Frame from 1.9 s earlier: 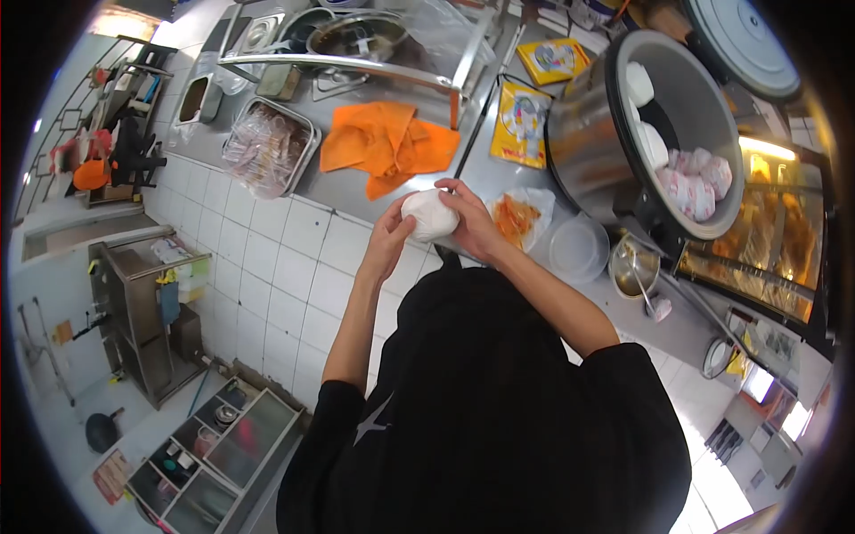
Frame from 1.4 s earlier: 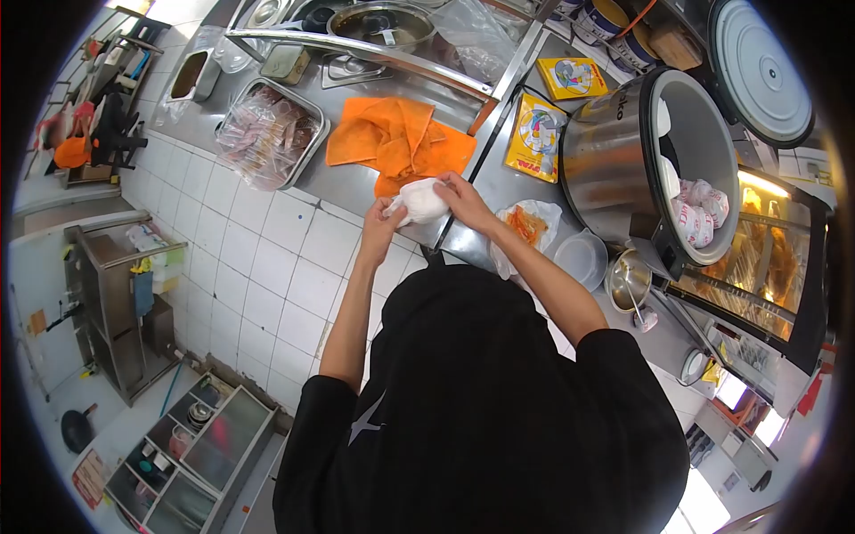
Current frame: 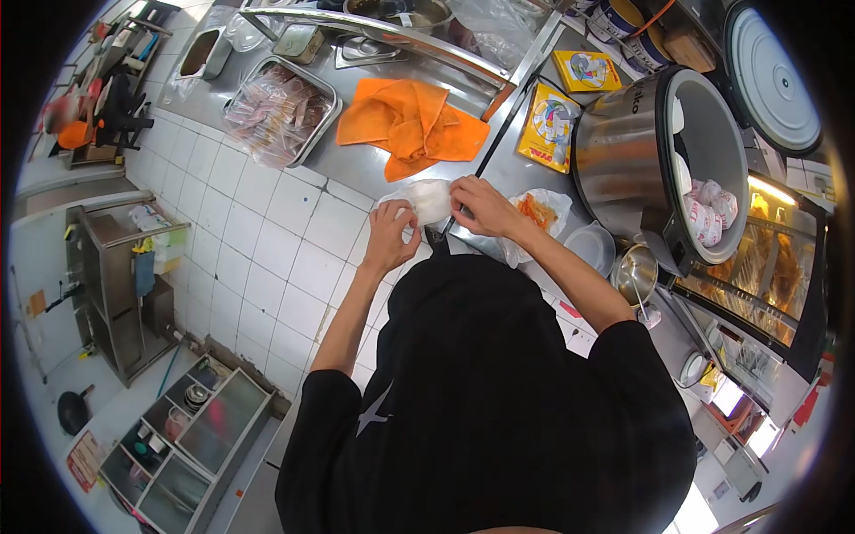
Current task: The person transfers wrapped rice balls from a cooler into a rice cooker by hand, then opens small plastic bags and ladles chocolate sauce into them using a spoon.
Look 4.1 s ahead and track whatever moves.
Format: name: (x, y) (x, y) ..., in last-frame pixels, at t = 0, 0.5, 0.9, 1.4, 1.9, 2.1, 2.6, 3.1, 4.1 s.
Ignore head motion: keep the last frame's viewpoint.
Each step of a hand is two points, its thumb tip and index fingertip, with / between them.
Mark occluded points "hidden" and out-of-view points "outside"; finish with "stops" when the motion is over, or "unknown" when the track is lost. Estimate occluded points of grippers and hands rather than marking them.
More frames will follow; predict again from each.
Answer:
left hand: (421, 229)/(415, 217) (426, 232)/(419, 222) (424, 231)/(417, 224) (417, 219)/(412, 215) (440, 211)/(426, 179) (447, 211)/(435, 175) (432, 211)/(422, 207) (421, 193)/(412, 197) (428, 219)/(411, 195)
right hand: (457, 215)/(457, 204) (454, 211)/(454, 200) (456, 207)/(457, 200) (450, 185)/(451, 181) (451, 196)/(452, 186) (448, 193)/(451, 184) (446, 184)/(451, 181) (448, 180)/(453, 179) (466, 205)/(458, 187)

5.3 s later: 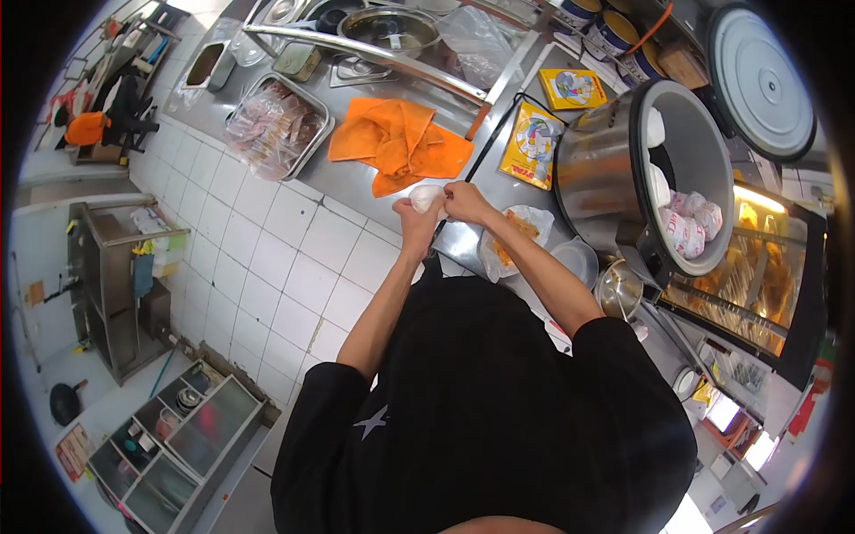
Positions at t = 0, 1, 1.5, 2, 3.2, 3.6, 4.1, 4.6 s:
white wrapped rice ball: (426, 200) (661, 206) (649, 193) (624, 187) (658, 201) stops
left hand: (434, 195)/(422, 197) (685, 200)/(673, 186) (664, 211)/(650, 193) (638, 199)/(634, 190) (536, 330)/(529, 336) (418, 314)/(423, 314) (389, 351)/(391, 345) (426, 351)/(428, 348)
right hand: (445, 205)/(443, 199) (649, 317)/(648, 286) (767, 413)/(760, 416) (734, 412)/(730, 398) (624, 332)/(647, 323) (572, 360)/(572, 359) (500, 271)/(501, 267) (506, 256)/(507, 247)

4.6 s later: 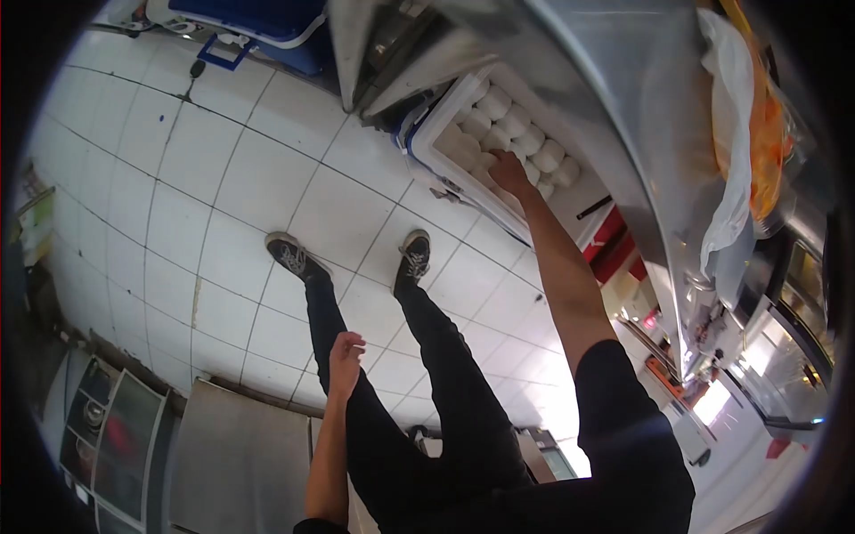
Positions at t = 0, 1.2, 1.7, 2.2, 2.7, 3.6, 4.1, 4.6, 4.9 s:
stack of white wrapped rice balls: (492, 162) (413, 315) (417, 308) (408, 308) (414, 323) hidden hidden hidden hidden
stack of white wrapped rice balls: hidden (473, 128) (474, 137) (449, 137) (463, 146) hidden hidden hidden hidden
left hand: (358, 347)/(360, 341) (415, 312)/(402, 291) (419, 306)/(406, 283) (410, 306)/(396, 284) (394, 323)/(396, 293) unknown
right hand: (494, 165)/(493, 151) (460, 144)/(469, 141) (480, 133)/(469, 128) (453, 128)/(448, 119) (497, 129)/(471, 127) unknown

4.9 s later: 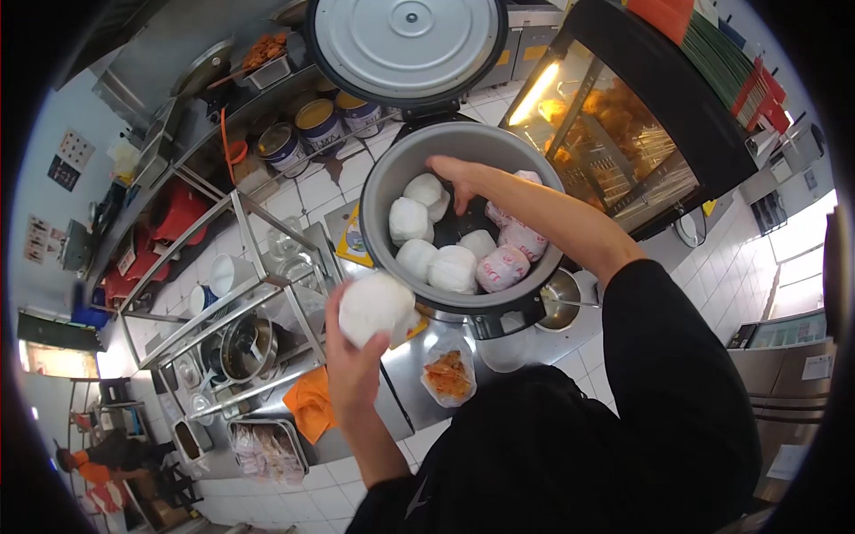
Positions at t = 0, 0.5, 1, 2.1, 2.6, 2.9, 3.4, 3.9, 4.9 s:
stack of white wrapped rice balls: (375, 310) (454, 179) (446, 194) hidden hidden hidden hidden hidden hidden
stack of white wrapped rice balls: hidden hidden hidden hidden (494, 340) (498, 343) (512, 337) (513, 339) (608, 386)
left hand: (388, 335)/(350, 281) (456, 196)/(455, 161) (432, 200)/(438, 165) (548, 427)/(545, 419) (556, 433)/(554, 429) (542, 422)/(540, 417) (550, 414)/(549, 410) (538, 409)/(535, 404) (523, 329)/(518, 330)
right hand: (421, 164)/(434, 175) (627, 348)/(610, 343) (627, 297)/(635, 278) (521, 367)/(526, 368) (493, 346)/(486, 336) (501, 347)/(489, 336) (514, 340)/(501, 333) (514, 341)/(503, 332) (620, 381)/(601, 378)

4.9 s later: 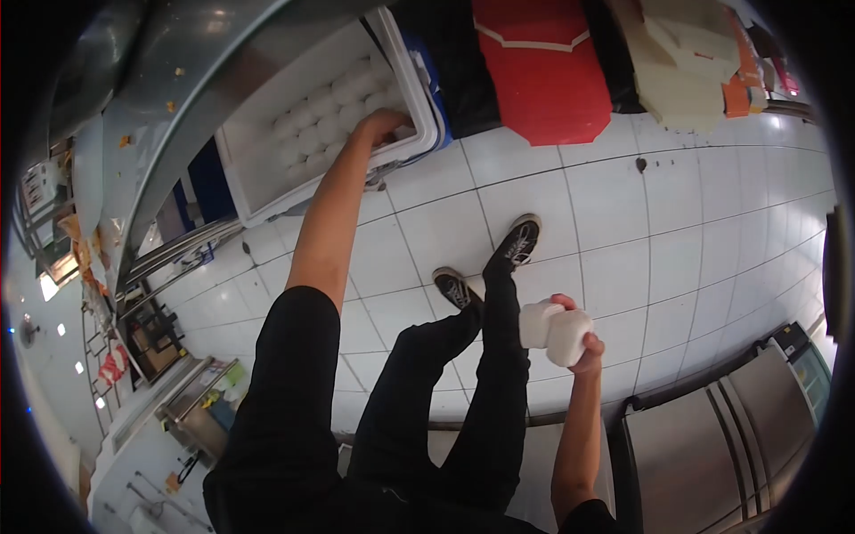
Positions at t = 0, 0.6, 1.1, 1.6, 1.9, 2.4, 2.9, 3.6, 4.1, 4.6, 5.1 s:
stack of white wrapped rice balls: (556, 331) (557, 304) (518, 296) (533, 304) (533, 297) (544, 291) (549, 455) hidden hidden hidden hidden
stack of white wrapped rice balls: hidden (359, 79) (364, 82) (363, 68) (375, 67) (365, 87) (239, 395) hidden hidden hidden hidden
left hand: (412, 119)/(411, 122) (345, 69)/(341, 74) (369, 69)/(351, 63) (354, 52)/(360, 41) (384, 59)/(377, 37) (355, 65)/(369, 66) (165, 357)/(215, 354) unknown
right hand: (590, 339)/(554, 295) (591, 307)/(556, 272) (554, 299)/(516, 263) (567, 308)/(534, 273) (568, 300)/(535, 266) (579, 295)/(546, 262) (640, 469)/(558, 419) unknown

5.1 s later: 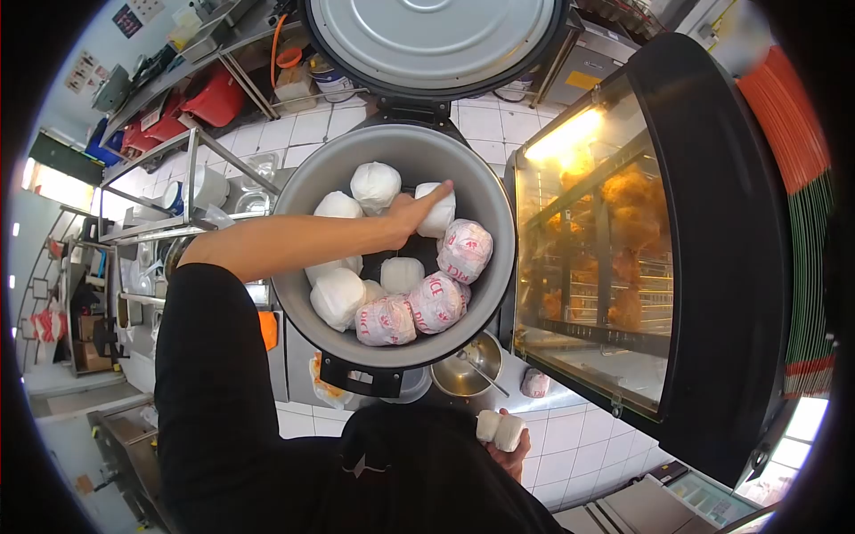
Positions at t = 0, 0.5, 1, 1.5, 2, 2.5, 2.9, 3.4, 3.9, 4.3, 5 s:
stack of white wrapped rice balls: (500, 430) (500, 437) (511, 450) (543, 384) (384, 224) (385, 242) (387, 245) (381, 242) (401, 366) hidden hidden
left hand: (447, 187)/(435, 204) (446, 185)/(447, 195) (450, 181)/(440, 200) (423, 187)/(419, 189) (174, 291)/(207, 279) (212, 359)/(233, 352) (226, 368)/(244, 359) (245, 429)/(261, 419) outside/(384, 533) (425, 426)/(430, 425) (459, 344)/(460, 337)
right hand: (528, 428)/(502, 412) (527, 440)/(504, 421) (544, 458)/(514, 427) (572, 436)/(561, 346) (355, 213)/(369, 206) (355, 240)/(379, 234) (361, 246)/(371, 240) (348, 245)/(363, 230) (397, 495)/(412, 499) (448, 455)/(445, 450) (411, 437)/(407, 433)

